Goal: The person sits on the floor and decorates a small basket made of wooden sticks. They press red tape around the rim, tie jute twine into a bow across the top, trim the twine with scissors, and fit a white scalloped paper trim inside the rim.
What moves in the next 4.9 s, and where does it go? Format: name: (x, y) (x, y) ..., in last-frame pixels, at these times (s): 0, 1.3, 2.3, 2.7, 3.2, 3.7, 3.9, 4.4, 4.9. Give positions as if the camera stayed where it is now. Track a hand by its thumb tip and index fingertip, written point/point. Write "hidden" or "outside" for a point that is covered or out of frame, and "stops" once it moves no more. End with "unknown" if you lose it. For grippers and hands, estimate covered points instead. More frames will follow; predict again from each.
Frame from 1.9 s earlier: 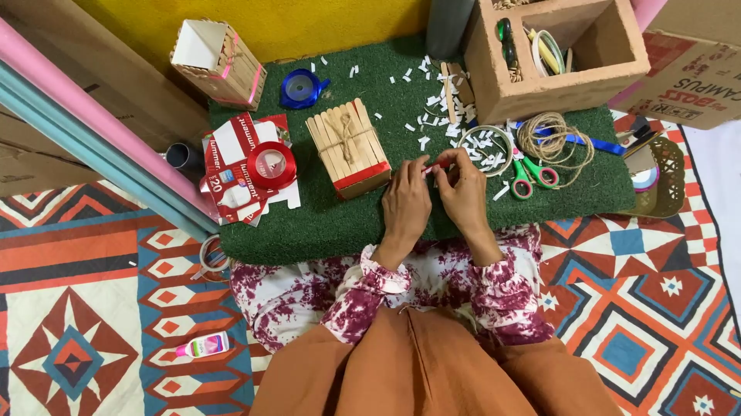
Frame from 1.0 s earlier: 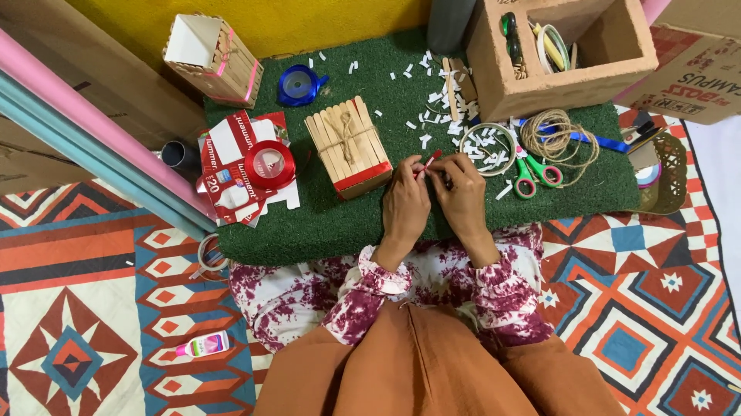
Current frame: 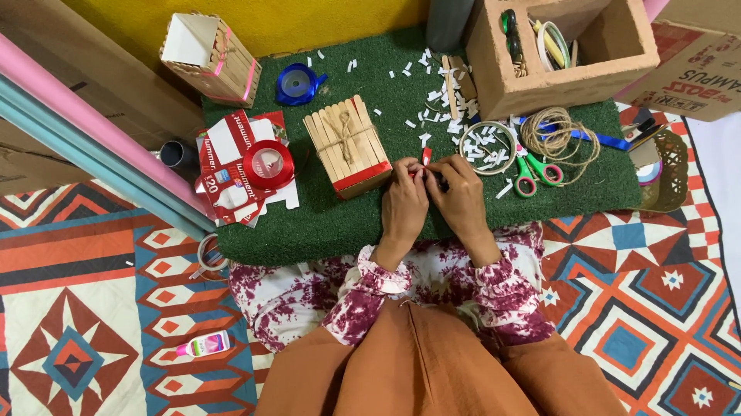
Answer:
wooden stick basket with twine bow: (347, 146) (347, 146) (347, 146) (347, 146) (358, 141) (365, 154) (370, 158) (362, 157) (359, 161)
red ribbon strip: (425, 159) (430, 167) (429, 168) (417, 168) (418, 169) (421, 181) (412, 182) (374, 186) (342, 190)
left hand: (420, 175)/(414, 164) (416, 174)/(415, 166) (427, 173)/(420, 164) (359, 152)/(323, 140) (380, 145)/(334, 97) (364, 163)/(329, 117) (365, 167)/(335, 119) (336, 178)/(330, 128) (364, 191)/(338, 190)
right hand: (430, 173)/(429, 170) (465, 151)/(465, 151) (443, 165)/(441, 159) (445, 159)/(439, 155) (447, 158)/(435, 156) (436, 175)/(425, 173) (408, 184)/(397, 184) (348, 186)/(350, 191) (349, 186)/(347, 192)

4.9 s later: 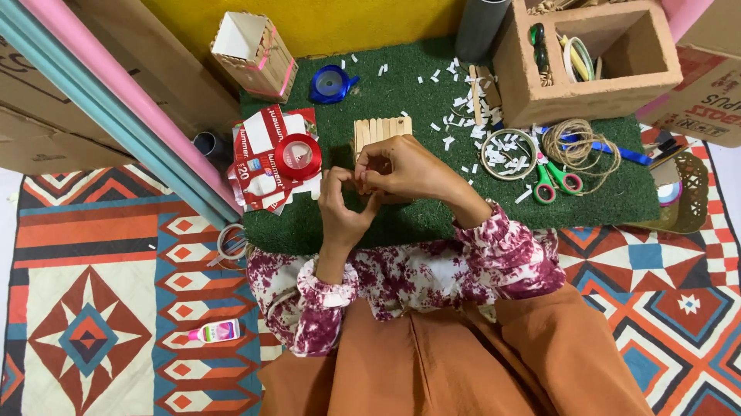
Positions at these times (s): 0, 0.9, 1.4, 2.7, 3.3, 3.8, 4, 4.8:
red ribbon strip: (362, 185) (370, 189) stops
left hand: (382, 189)/(358, 185) (362, 183)/(360, 194) (352, 183)/(360, 203) (347, 190)/(350, 203) (347, 186)/(351, 201) (347, 186)/(351, 200) (345, 185)/(350, 198) (332, 188)/(346, 195)
right hand: (370, 180)/(367, 186) (381, 173)/(377, 165) (407, 186)/(401, 187) (407, 189)/(402, 191) (411, 192)/(403, 195) (393, 199)/(368, 191) (391, 197)/(366, 189) (402, 203)/(394, 184)

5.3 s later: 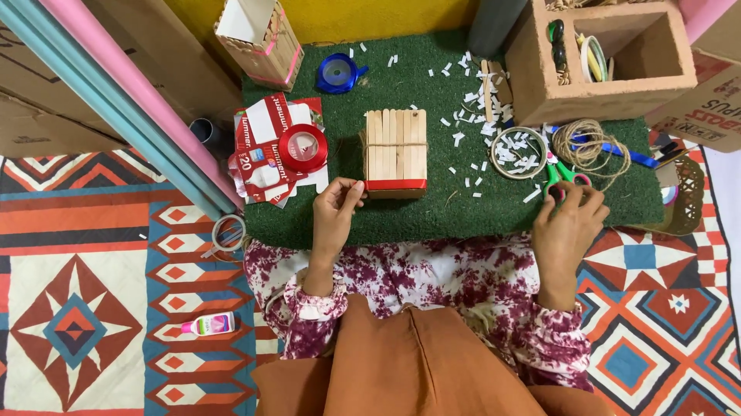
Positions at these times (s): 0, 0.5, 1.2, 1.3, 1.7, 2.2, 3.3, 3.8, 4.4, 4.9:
green-handled scissors: (558, 173) (560, 177) (565, 184) (575, 184) (415, 241) (354, 224) (351, 215) stops
right hand: (546, 201)/(558, 187) (552, 199)/(571, 190) (579, 207)/(585, 203) (582, 204)/(594, 206) (425, 260)/(411, 242) (364, 236)/(356, 230) (360, 228)/(356, 229) stops

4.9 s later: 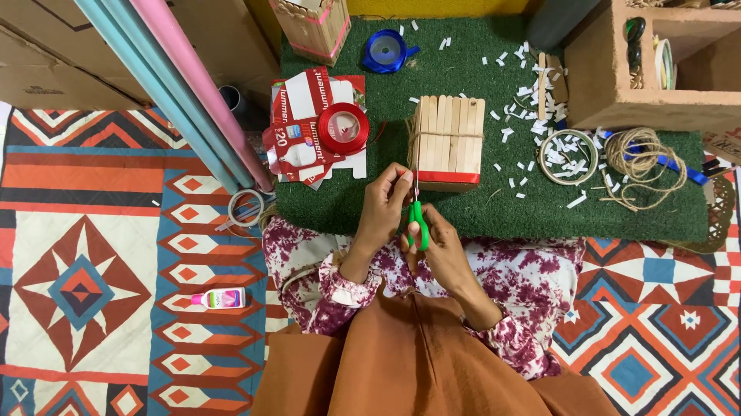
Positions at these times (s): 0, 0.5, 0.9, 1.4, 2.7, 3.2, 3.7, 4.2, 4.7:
green-handled scissors: (417, 213) (414, 212) (415, 212) (418, 211) (416, 209) (400, 227) (507, 238) (534, 181) (565, 194)
small red ribbon offcut: hidden hidden hidden hidden hidden (383, 182) (357, 198) stops
left hand: (408, 175)/(415, 187) (406, 172)/(413, 187) (407, 174)/(412, 191) (407, 173)/(411, 190) (407, 175)/(410, 190) (384, 178)/(391, 196) (374, 182)/(355, 197) (407, 199)/(403, 184) (419, 198)/(421, 183)
right hand: (411, 222)/(402, 224) (407, 225)/(401, 224) (410, 221)/(403, 224) (412, 221)/(404, 225) (410, 219)/(403, 224) (395, 247)/(396, 242) (505, 268)/(516, 248) (524, 187)/(526, 171) (477, 207)/(480, 186)

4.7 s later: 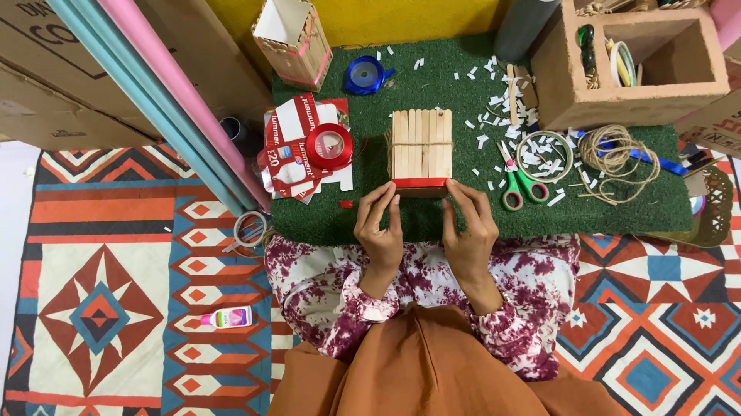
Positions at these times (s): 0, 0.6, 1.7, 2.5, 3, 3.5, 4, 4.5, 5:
wooden stick basket with twine bow: (420, 153) (421, 152) (452, 146) (415, 162) (414, 174) (414, 172) (414, 146) (408, 101) (405, 102)
left hand: (395, 196)/(395, 181) (386, 197)/(390, 175) (438, 179)/(427, 161) (412, 197)/(377, 153) (410, 212)/(374, 164) (413, 210)/(377, 165) (416, 182)/(378, 145) (424, 133)/(380, 104) (422, 133)/(380, 104)
right hand: (449, 199)/(447, 179) (440, 197)/(444, 178) (468, 181)/(505, 151) (461, 212)/(467, 206) (463, 229)/(474, 216) (471, 225)/(476, 217) (479, 191)/(476, 189) (469, 139)/(465, 138) (468, 141)/(464, 139)

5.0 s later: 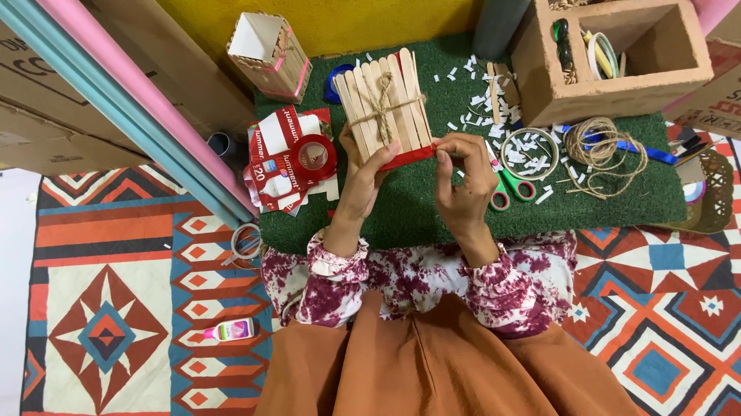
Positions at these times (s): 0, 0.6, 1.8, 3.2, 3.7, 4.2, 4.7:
wooden stick basket with twine bow: (383, 110) (381, 110) (381, 113) (392, 117) (415, 108) (416, 97) (410, 100)
left hand: (398, 141)/(358, 113) (393, 143)/(359, 118) (391, 154)/(357, 116) (386, 152)/(378, 103) (411, 158)/(376, 102) (392, 131)/(381, 99) (374, 122)/(358, 94)
right hand: (443, 146)/(440, 144) (439, 147)/(436, 147) (433, 158)/(433, 152) (415, 182)/(441, 140) (439, 154)/(451, 126) (437, 136)/(446, 108) (431, 138)/(444, 110)

